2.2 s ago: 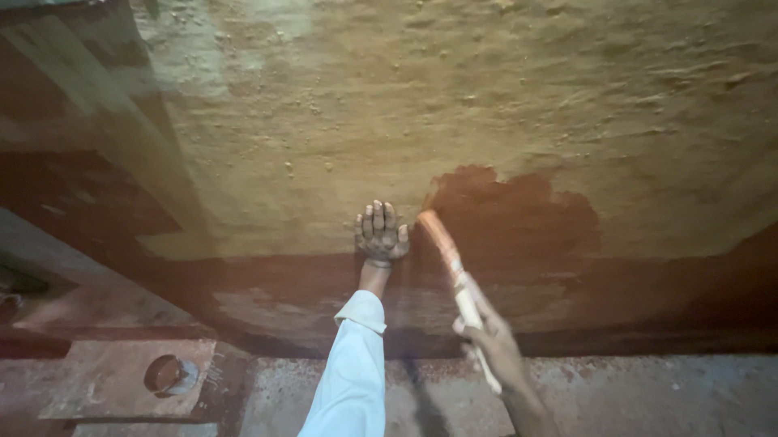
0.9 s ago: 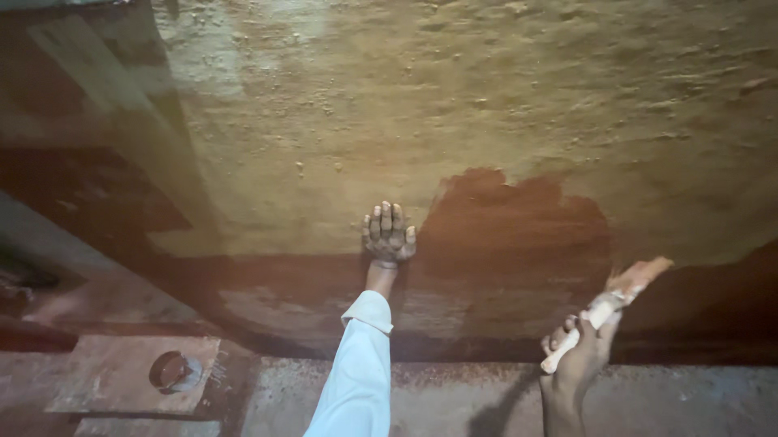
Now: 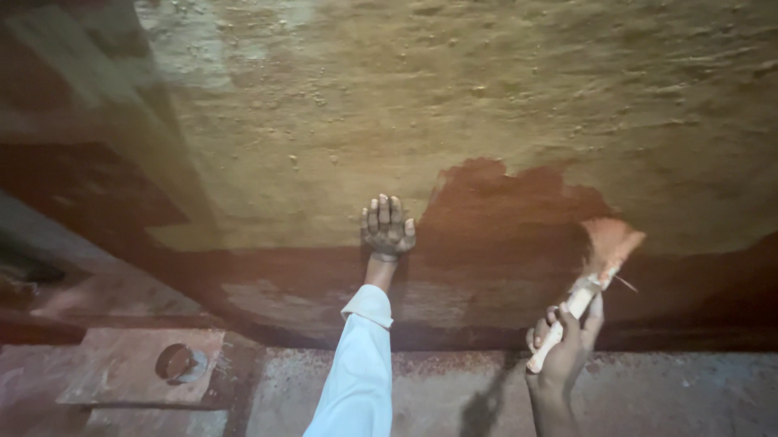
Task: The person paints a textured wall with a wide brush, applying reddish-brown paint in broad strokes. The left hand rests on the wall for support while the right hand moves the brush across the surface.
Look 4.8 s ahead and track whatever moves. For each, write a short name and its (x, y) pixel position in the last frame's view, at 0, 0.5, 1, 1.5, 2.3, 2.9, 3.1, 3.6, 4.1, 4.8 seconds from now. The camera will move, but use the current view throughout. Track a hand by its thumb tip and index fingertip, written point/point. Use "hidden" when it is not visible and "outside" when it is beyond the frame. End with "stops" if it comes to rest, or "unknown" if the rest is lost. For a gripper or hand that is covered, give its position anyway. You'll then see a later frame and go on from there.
wide paintbrush with pale handle: (587, 288) (489, 299) (527, 296) (529, 284) (598, 307) (474, 339) (468, 333) (509, 253) (451, 335) (464, 276)
right hand: (565, 314)/(595, 288) (479, 330)/(493, 286) (524, 330)/(529, 287) (509, 310)/(539, 277) (571, 326)/(608, 293) (481, 367)/(472, 341) (476, 347)/(466, 343) (527, 291)/(500, 267) (458, 344)/(452, 349) (473, 308)/(459, 312)

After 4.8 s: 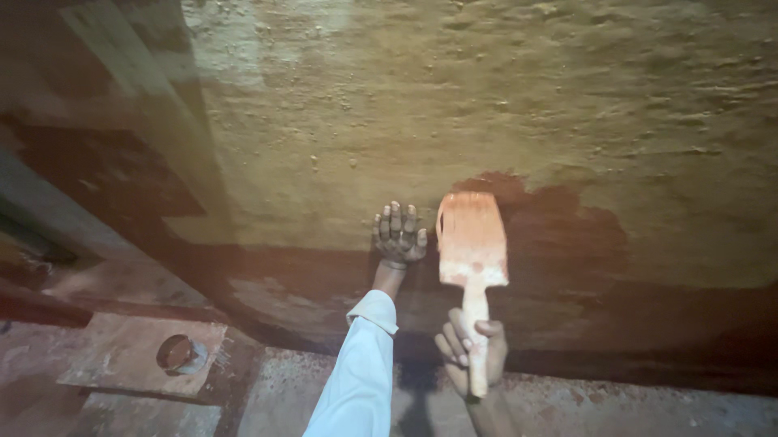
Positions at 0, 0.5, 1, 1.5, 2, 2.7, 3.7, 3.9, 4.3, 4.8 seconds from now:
wide paintbrush with pale handle: (475, 289) (455, 337) (448, 318) (619, 327) (465, 324) (599, 323) (533, 291) (544, 274) (461, 341) (484, 273)
right hand: (482, 322)/(468, 325) (461, 342)/(454, 349) (443, 368)/(455, 302) (597, 336)/(621, 320) (457, 354)/(467, 309) (569, 330)/(606, 318) (550, 320)/(528, 304) (560, 320)/(535, 301) (471, 356)/(461, 361) (495, 295)/(479, 291)

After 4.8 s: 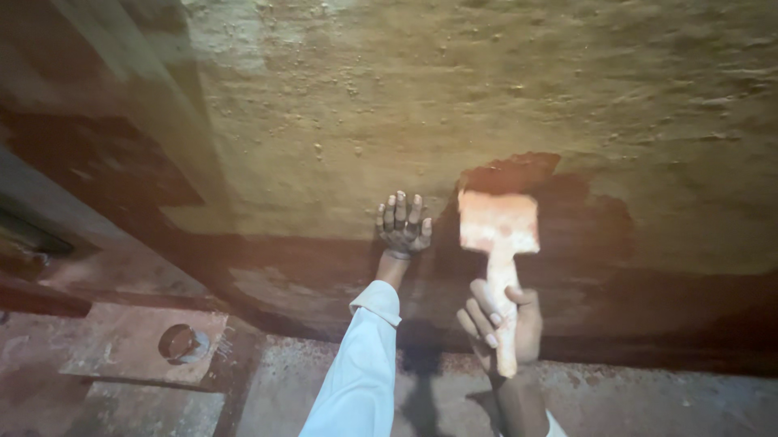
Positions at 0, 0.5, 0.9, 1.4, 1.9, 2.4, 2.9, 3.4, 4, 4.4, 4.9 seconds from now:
wide paintbrush with pale handle: (501, 265) (466, 309) (479, 332) (643, 334) (488, 324) (545, 352) (520, 270) (483, 321) (591, 266) (529, 324) (584, 301)
right hand: (512, 288)/(496, 283) (466, 326)/(456, 324) (476, 361)/(482, 317) (622, 332)/(642, 320) (487, 348)/(488, 307) (546, 355)/(539, 350) (538, 293)/(512, 275) (489, 337)/(477, 330) (608, 303)/(578, 269) (540, 341)/(525, 328) (602, 319)/(576, 300)

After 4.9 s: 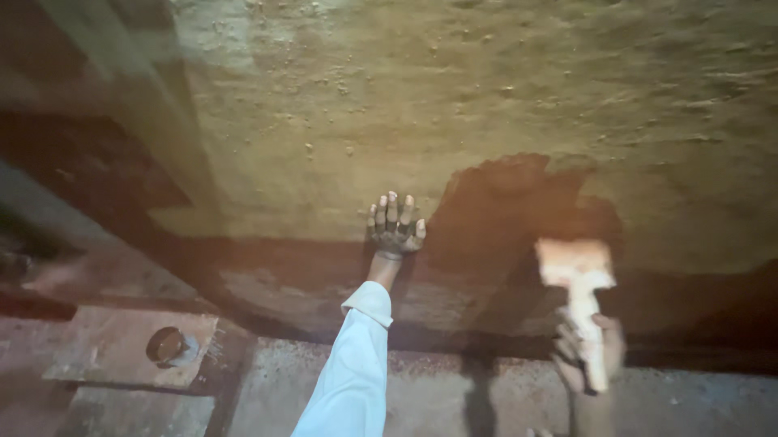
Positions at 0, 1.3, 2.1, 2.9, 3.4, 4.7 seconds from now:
wide paintbrush with pale handle: (581, 299) (505, 283) (468, 312) (534, 294) (475, 307) (537, 294)
right hand: (599, 316)/(574, 297) (516, 309)/(494, 290) (473, 326)/(465, 330) (514, 320)/(546, 284) (460, 333)/(484, 290) (521, 322)/(543, 286)

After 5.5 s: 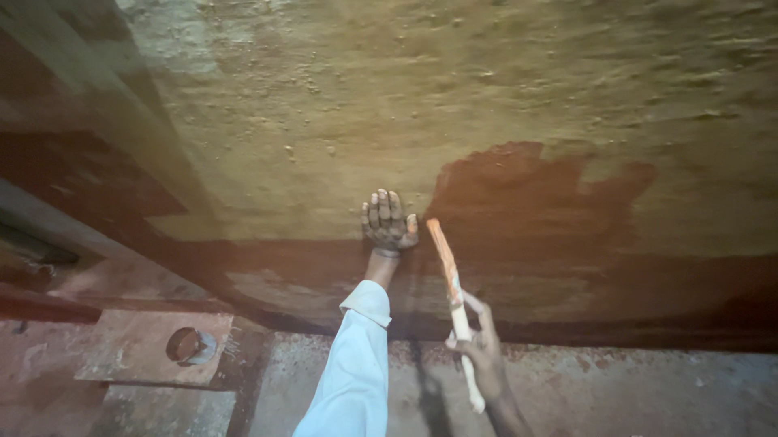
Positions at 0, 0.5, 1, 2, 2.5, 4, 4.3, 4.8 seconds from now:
wide paintbrush with pale handle: (458, 312) (563, 298) (486, 288) (557, 286) (513, 302) (497, 282) (510, 257) (450, 338)
right hand: (456, 345)/(466, 295) (534, 310)/(570, 288) (477, 321)/(494, 277) (542, 314)/(566, 278) (500, 332)/(516, 287) (494, 293)/(483, 278) (499, 286)/(492, 269) (446, 336)/(444, 355)

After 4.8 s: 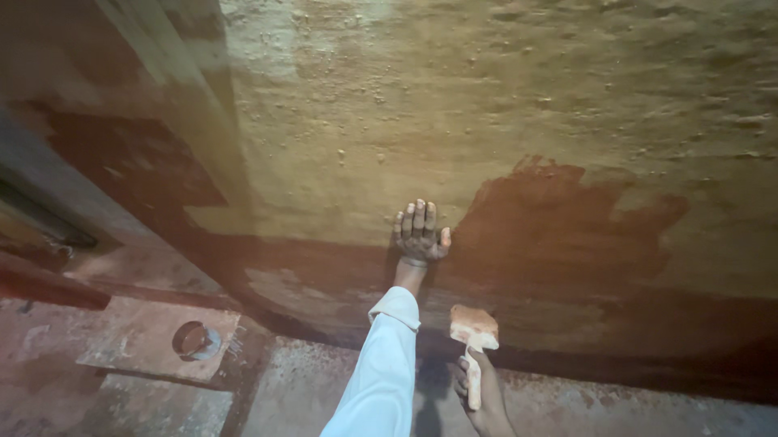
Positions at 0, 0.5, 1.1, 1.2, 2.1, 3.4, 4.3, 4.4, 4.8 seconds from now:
wide paintbrush with pale handle: (474, 348) (525, 262) (482, 353) (495, 344) (511, 327) (609, 336) (494, 333) (495, 323) (613, 340)
right hand: (471, 346)/(467, 365) (514, 294)/(506, 282) (470, 381)/(483, 342) (490, 369)/(500, 335) (508, 351)/(519, 317) (578, 342)/(625, 324) (490, 380)/(502, 316) (494, 365)/(500, 304) (585, 354)/(628, 329)

